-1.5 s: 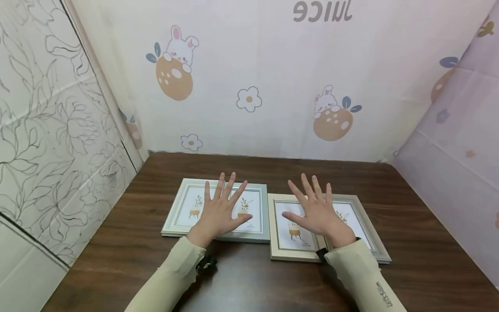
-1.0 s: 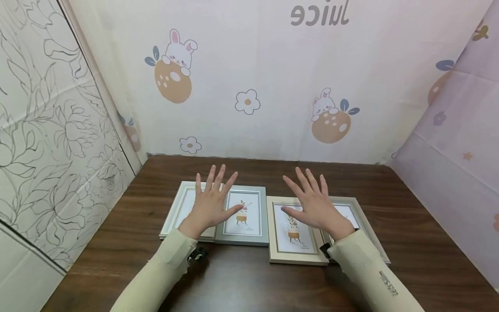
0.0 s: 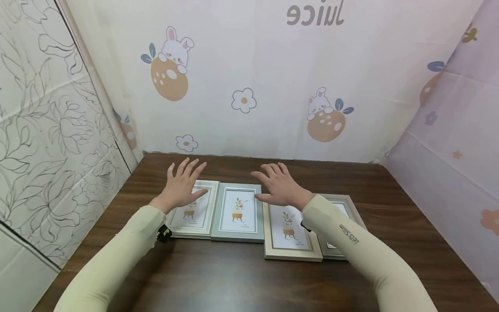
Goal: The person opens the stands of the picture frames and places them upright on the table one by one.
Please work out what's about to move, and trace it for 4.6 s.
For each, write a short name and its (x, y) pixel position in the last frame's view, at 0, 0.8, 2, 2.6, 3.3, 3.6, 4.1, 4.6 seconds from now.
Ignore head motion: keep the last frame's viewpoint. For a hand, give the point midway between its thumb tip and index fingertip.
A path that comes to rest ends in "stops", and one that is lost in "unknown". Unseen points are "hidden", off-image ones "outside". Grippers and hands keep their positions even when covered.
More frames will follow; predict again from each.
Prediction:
white picture frame: (189, 209) (189, 209) (190, 207) (188, 199) (190, 196) (190, 196) (191, 195) (195, 185)
left hand: (212, 176) (196, 184) (192, 181) (186, 172) (188, 161) (186, 161) (189, 160) (199, 148)
right hand: (261, 185) (248, 193) (252, 189) (263, 177) (274, 171) (277, 172) (280, 172) (286, 167)

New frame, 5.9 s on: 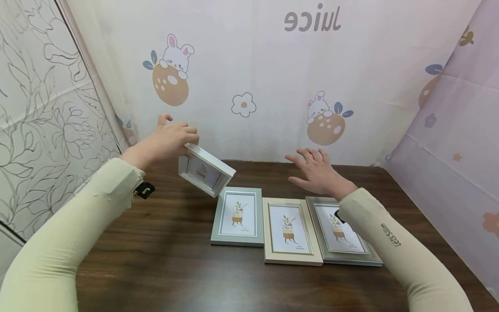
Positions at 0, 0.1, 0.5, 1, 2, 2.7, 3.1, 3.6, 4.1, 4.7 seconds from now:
white picture frame: (205, 170) (205, 167) (207, 157) (218, 159) (233, 165) (242, 170) stops
left hand: (198, 153) (196, 152) (195, 150) (201, 155) (210, 164) (218, 168) (220, 170) (221, 172) stops

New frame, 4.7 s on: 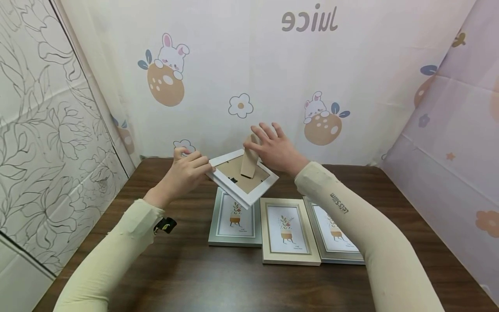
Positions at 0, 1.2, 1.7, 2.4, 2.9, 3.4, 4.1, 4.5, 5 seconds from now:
white picture frame: (242, 175) (234, 172) (224, 168) (215, 155) (210, 154) (208, 160) (206, 169) (207, 174) (202, 178)
left hand: (218, 175) (214, 167) (211, 155) (204, 137) (200, 133) (198, 135) (195, 140) (197, 144) (194, 147)
right hand: (260, 148) (293, 148) (303, 153) (302, 156) (303, 165) (293, 180) (281, 189) (266, 183) (246, 167)

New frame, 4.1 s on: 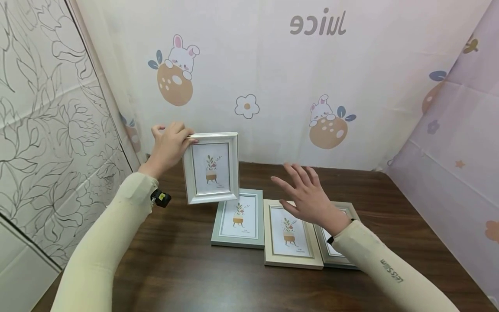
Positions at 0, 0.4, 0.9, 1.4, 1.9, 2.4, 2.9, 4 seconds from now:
white picture frame: (211, 168) (212, 173) (207, 177) (198, 178) (180, 187) (167, 192) (161, 201) (160, 202)
left hand: (201, 139) (203, 143) (200, 146) (189, 147) (171, 155) (155, 163) (148, 170) (148, 170)
right hand: (285, 190) (270, 183) (250, 167) (235, 164) (217, 175) (203, 182) (198, 192) unknown

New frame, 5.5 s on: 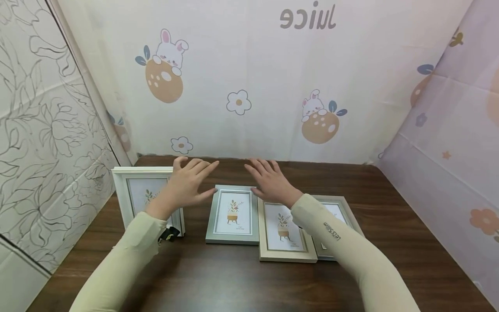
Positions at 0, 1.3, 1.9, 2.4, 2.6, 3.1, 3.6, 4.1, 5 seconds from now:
pale blue-green picture frame: (233, 213) (233, 213) (233, 213) (233, 213) (233, 213) (233, 214) (233, 205) (234, 202) (237, 190)
left hand: (224, 177) (253, 178) (259, 180) (250, 187) (250, 188) (250, 187) (250, 179) (251, 173) (252, 165)
right hand: (256, 177) (270, 176) (280, 174) (279, 177) (279, 178) (281, 179) (283, 174) (288, 172) (294, 171)

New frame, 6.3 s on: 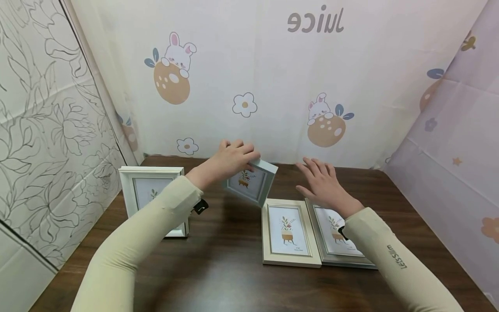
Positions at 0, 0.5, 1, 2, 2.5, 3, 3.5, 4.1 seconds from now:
pale blue-green picture frame: (249, 179) (252, 178) (261, 183) (265, 184) (266, 185) (265, 185) (264, 187) (262, 188)
left hand: (263, 167) (257, 166) (254, 166) (252, 176) (253, 178) (253, 180) (252, 183) (253, 184)
right hand: (306, 176) (311, 176) (316, 176) (310, 182) (287, 181) (279, 179) (278, 181) (286, 173)

